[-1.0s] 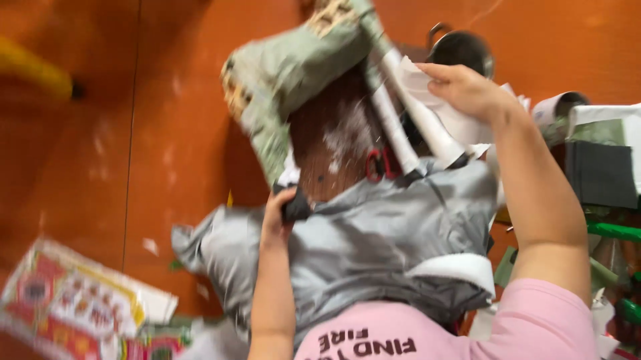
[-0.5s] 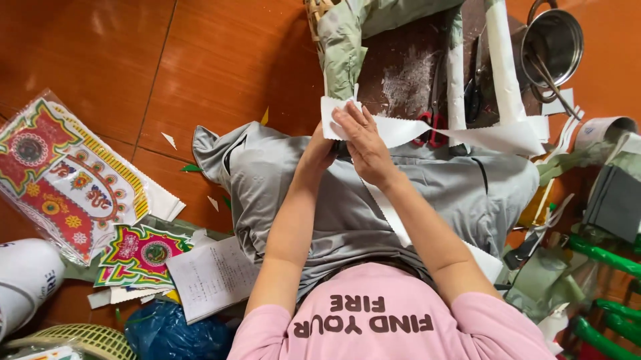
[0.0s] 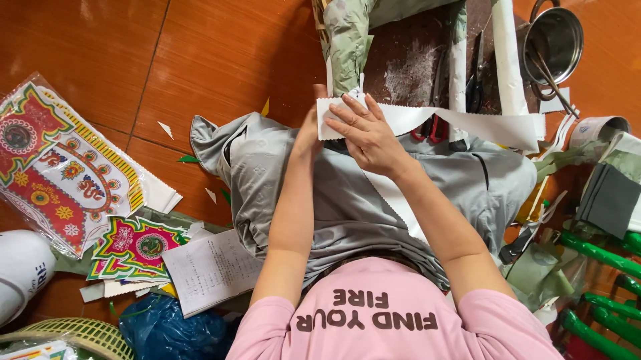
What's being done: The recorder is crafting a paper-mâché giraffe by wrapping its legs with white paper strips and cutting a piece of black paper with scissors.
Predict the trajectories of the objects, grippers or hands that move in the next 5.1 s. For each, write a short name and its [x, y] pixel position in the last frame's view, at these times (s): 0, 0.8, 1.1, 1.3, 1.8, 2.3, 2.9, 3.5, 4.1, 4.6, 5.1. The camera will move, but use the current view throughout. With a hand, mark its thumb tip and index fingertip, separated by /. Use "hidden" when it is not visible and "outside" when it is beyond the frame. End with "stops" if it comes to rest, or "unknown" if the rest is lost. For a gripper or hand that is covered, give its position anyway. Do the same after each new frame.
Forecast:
paper-mâché giraffe figure: [351, 22] [349, 17] [353, 18] [351, 20] [357, 29] [358, 32] [362, 34] [358, 30] [358, 41] [359, 34] [353, 27]
long white serrated paper strip: [426, 114] [432, 105] [440, 98] [441, 93] [451, 93] [451, 93] [449, 96] [452, 109] [446, 75] [421, 108] [310, 113]
left hand: [318, 101]/[333, 94] [342, 119]/[336, 115] [328, 108]/[334, 107] [326, 107]/[332, 110] [338, 107]/[340, 95] [367, 109]/[362, 101] [376, 115]/[368, 99] [368, 114]/[365, 96] [330, 102]/[366, 116] [343, 108]/[350, 98] [294, 111]/[252, 95]
right hand: [350, 136]/[328, 119] [387, 121]/[377, 123] [374, 113]/[370, 112] [371, 112]/[367, 116] [375, 109]/[373, 111] [384, 113]/[384, 122] [387, 118]/[387, 125] [368, 117]/[396, 92] [345, 98]/[380, 70] [352, 99]/[352, 77] [349, 100]/[356, 64]

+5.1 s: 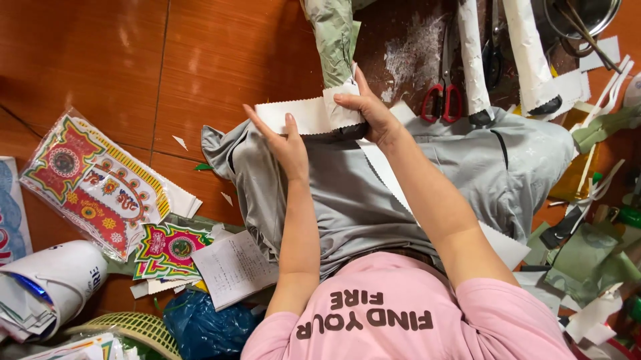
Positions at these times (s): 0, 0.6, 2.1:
paper-mâché giraffe figure: [334, 26] [321, 23] [337, 21]
long white serrated paper strip: [301, 116] outside [381, 84]
left hand: [285, 115]/[243, 105] [366, 31]/outside [332, 105]/[348, 105]
right hand: [336, 99]/[345, 61] [324, 125]/[333, 112] [336, 100]/[369, 67]

